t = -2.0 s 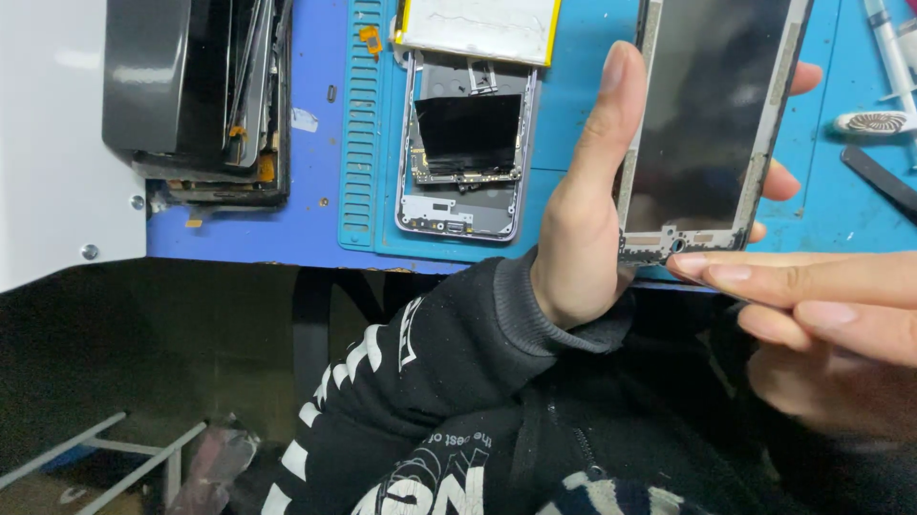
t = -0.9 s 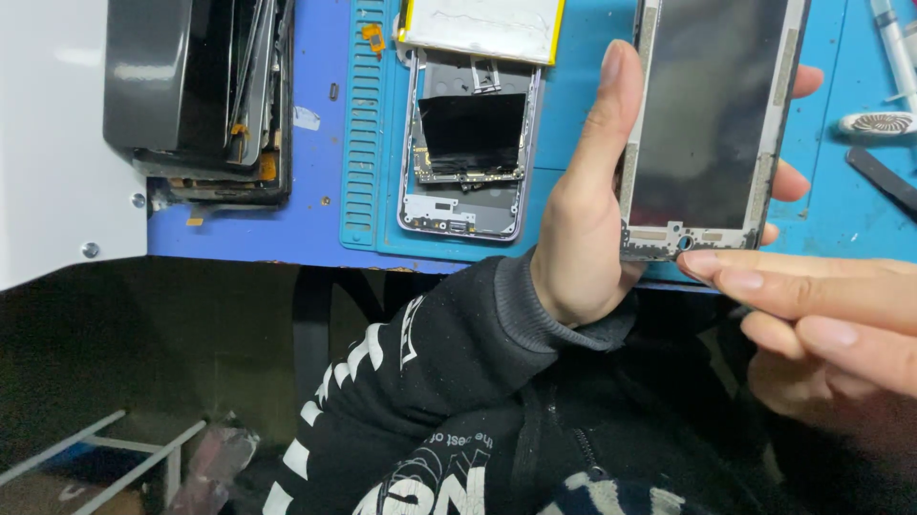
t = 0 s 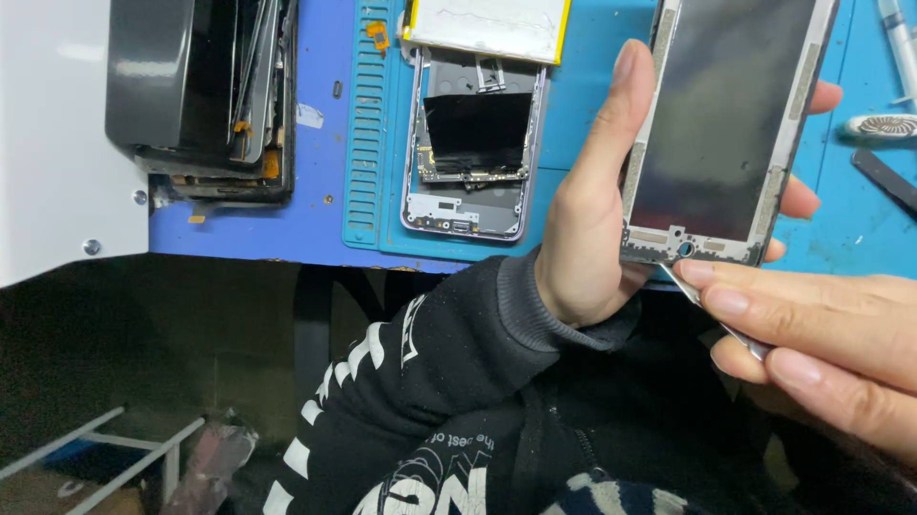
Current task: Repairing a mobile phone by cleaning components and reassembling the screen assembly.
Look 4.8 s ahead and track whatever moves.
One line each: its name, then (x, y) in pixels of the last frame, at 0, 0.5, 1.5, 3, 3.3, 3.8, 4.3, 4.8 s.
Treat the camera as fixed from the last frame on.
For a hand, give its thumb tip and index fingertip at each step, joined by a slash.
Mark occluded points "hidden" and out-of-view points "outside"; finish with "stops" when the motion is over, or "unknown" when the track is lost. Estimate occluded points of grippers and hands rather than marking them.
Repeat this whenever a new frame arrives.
phone mid-frame: (734, 92) (734, 94) (754, 94) (739, 97) stops
metal scalpel: (745, 340) (758, 339) (778, 323) (777, 328) (777, 330) (766, 334) stops
left hand: (611, 62)/(786, 73) (614, 61)/(785, 73) (630, 60)/(792, 74) (619, 62)/(782, 74) stops
right hand: (799, 350)/(725, 290) (816, 346)/(736, 296) (846, 329)/(761, 295) (831, 355)/(744, 291) (833, 364)/(738, 291) (832, 343)/(745, 294) (820, 343)/(741, 292) (825, 334)/(739, 290)

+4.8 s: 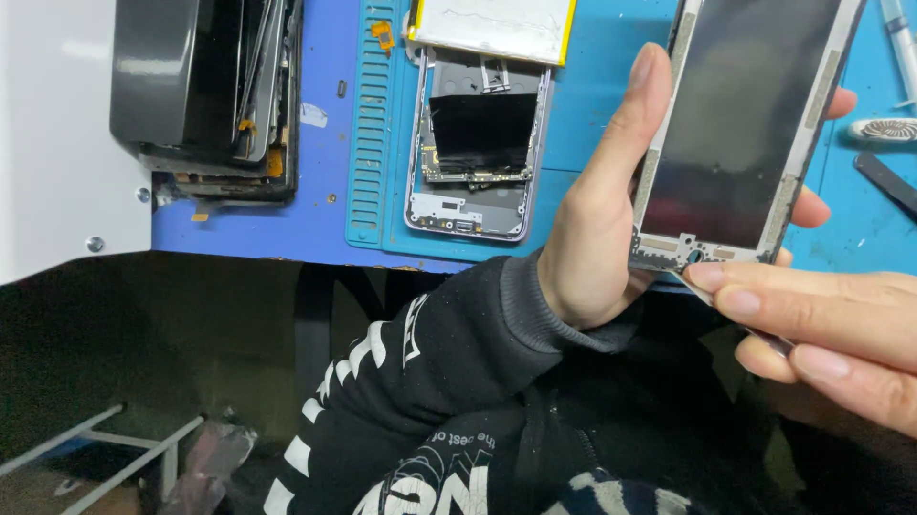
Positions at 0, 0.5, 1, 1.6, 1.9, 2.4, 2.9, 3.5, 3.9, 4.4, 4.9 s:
phone mid-frame: (747, 97) (766, 101) (759, 100) (765, 99) (744, 85) (718, 24) (677, 53) (637, 56) (622, 71) (611, 75) (598, 78)
metal scalpel: (765, 336) (772, 328) (792, 322) (788, 319) (814, 259) (858, 156) stops
short white toothbrush head: (885, 130) (885, 130) (885, 130) (885, 130) (885, 130) outside outside (789, 237) (876, 174) (741, 266) outside
left hand: (628, 67)/(794, 76) (646, 63)/(791, 99) (636, 63)/(796, 83) (645, 65)/(792, 100) (617, 71)/(791, 93) (615, 113)/(795, 31) (575, 126)/(759, 97) (572, 165)/(739, 106) (559, 172)/(716, 75) (538, 165)/(678, 44) (518, 180)/(656, 34)
right hand: (831, 339)/(744, 294) (836, 354)/(754, 299) (860, 327)/(765, 293) (852, 340)/(757, 302) unknown

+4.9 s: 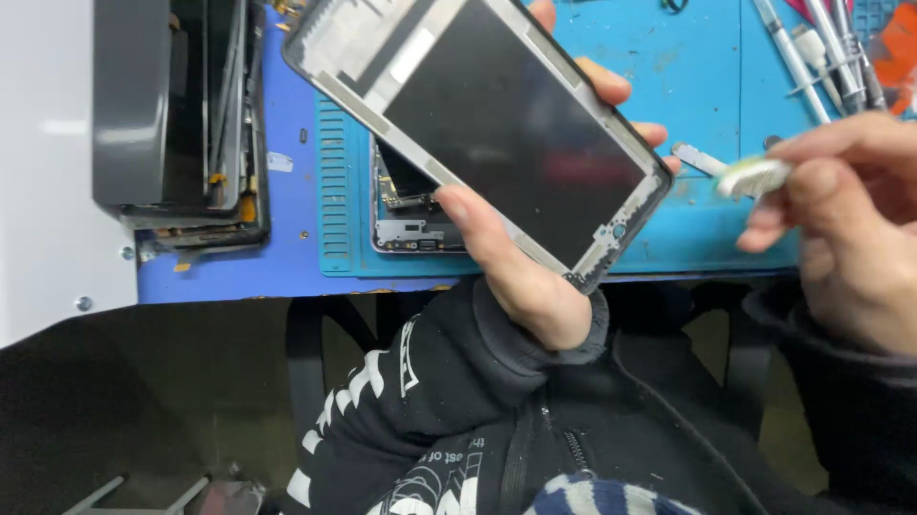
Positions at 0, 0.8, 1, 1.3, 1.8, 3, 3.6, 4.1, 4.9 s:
phone mid-frame: (483, 114) (485, 105) (482, 106) (486, 110) (482, 109) (470, 84) (483, 105) (502, 109) (605, 186)
metal scalpel: (705, 162) (705, 162) (705, 162) (705, 162) (705, 162) (705, 162) (705, 162) (705, 162) (831, 186)
short white toothbrush head: (752, 179) (684, 191) (669, 201) (667, 209) (748, 161) (662, 217) (645, 212) (877, 97) (892, 88)
left hand: (424, 207)/(532, 74) (437, 198)/(550, 72) (431, 194)/(543, 64) (440, 207)/(539, 65) (428, 212)/(528, 59) (439, 212)/(522, 4) (432, 194)/(503, 1) (477, 225)/outside (776, 254)/(610, 30)
right hand: (808, 148)/(784, 148) (709, 184)/(691, 186) (692, 201)/(673, 201) (703, 188)/(683, 191) (775, 165)/(779, 175) (663, 237)/(700, 237) (652, 238)/(674, 228) (867, 128)/(915, 114) (792, 214)/(809, 176)

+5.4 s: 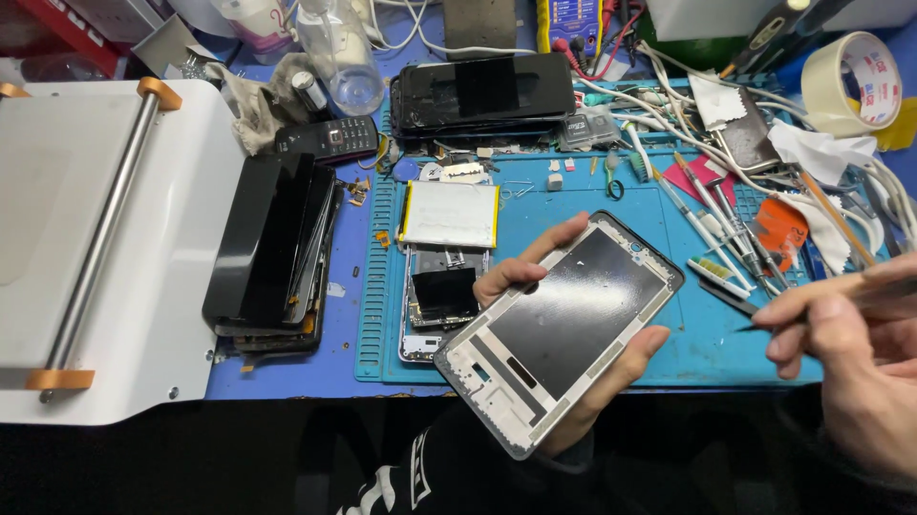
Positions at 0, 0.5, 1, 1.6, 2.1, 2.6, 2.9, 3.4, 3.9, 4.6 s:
phone mid-frame: (562, 329) (554, 343) (543, 352) (547, 350) (559, 344) (562, 345) (562, 350) (566, 350) (564, 352) (572, 362)
metal scalpel: (845, 303) (813, 276) (802, 283) (796, 314) (773, 326) (767, 373) (756, 361) (753, 353) (757, 349) (759, 340)
left hand: (663, 338)/(549, 258) (655, 341)/(547, 263) (662, 353)/(536, 268) (670, 347)/(553, 275) (657, 347)/(558, 291) (656, 357)/(564, 306) (658, 355)/(566, 308) (668, 354)/(568, 303) (668, 356)/(566, 306) (675, 366)/(578, 313)
right hand: (821, 297)/(817, 291) (807, 264)/(819, 254) (763, 258)/(780, 251) (741, 273)/(760, 266) (721, 281)/(744, 283) (702, 322)/(722, 305) (697, 322)/(721, 307) (703, 307)/(719, 316) (717, 307)/(737, 307) (717, 296)/(729, 305)

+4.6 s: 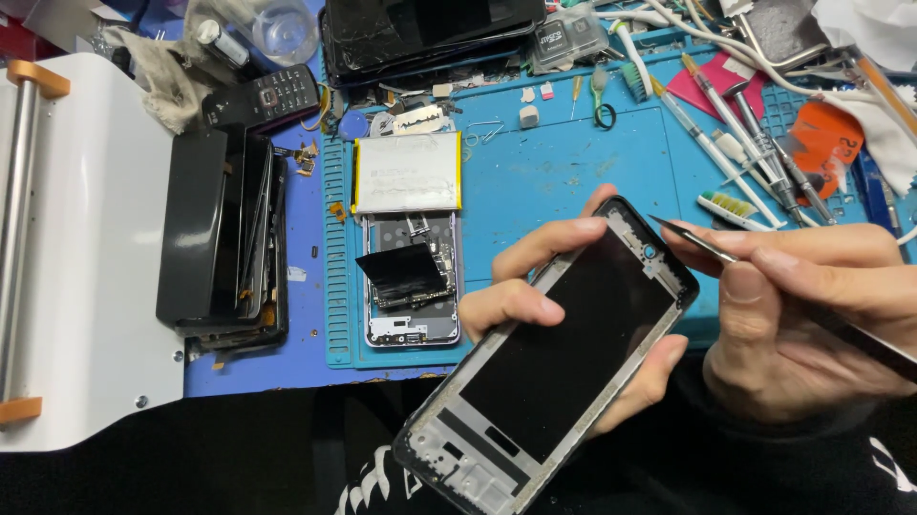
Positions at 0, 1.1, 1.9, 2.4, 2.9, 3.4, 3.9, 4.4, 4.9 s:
phone mid-frame: (549, 358) (533, 344) (519, 295) (518, 309) (533, 343) (524, 331) (523, 334) (530, 338) (530, 361)
metal scalpel: (795, 302) (796, 301) (805, 316) (790, 316) (782, 321) (794, 314) (781, 309) (782, 307) (748, 349)
left hand: (680, 351)/(550, 302) (669, 351)/(531, 261) (619, 332)/(518, 212) (630, 338)/(519, 223) (657, 345)/(544, 267) (649, 343)/(520, 244) (647, 344)/(521, 241) (663, 345)/(561, 229) (687, 345)/(545, 247)
right hand: (740, 250)/(756, 260) (743, 250)/(762, 265) (758, 284)/(776, 289) (742, 279)/(745, 283) (703, 287)/(741, 274) (733, 273)/(764, 264) (722, 262)/(742, 259) (722, 259)/(759, 255) (665, 280)/(696, 261)

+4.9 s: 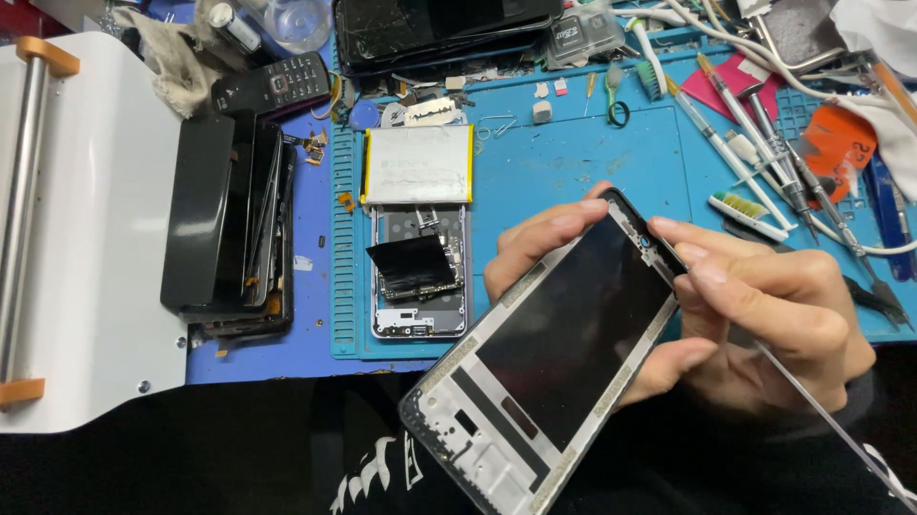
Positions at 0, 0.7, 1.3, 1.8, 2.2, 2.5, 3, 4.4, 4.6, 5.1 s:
metal scalpel: (767, 352) (788, 344) (770, 360) (763, 368) (748, 375) (747, 377) (746, 374) (758, 357) (760, 357) (773, 357)
left hand: (706, 346)/(565, 242) (692, 354)/(569, 236) (629, 260)/(558, 197) (682, 332)/(563, 227) (687, 336)/(563, 234) (681, 334)/(556, 242) (700, 330)/(566, 248) (702, 321)/(576, 242) (702, 332)/(574, 241) (696, 336)/(564, 242)
right hand: (682, 280)/(717, 261) (685, 305)/(715, 269) (648, 318)/(703, 275) (666, 299)/(697, 272) (667, 320)/(700, 289) (658, 313)/(688, 289) (656, 320)/(683, 282) (646, 322)/(693, 284) (647, 318)/(695, 279) (656, 318)/(715, 266)

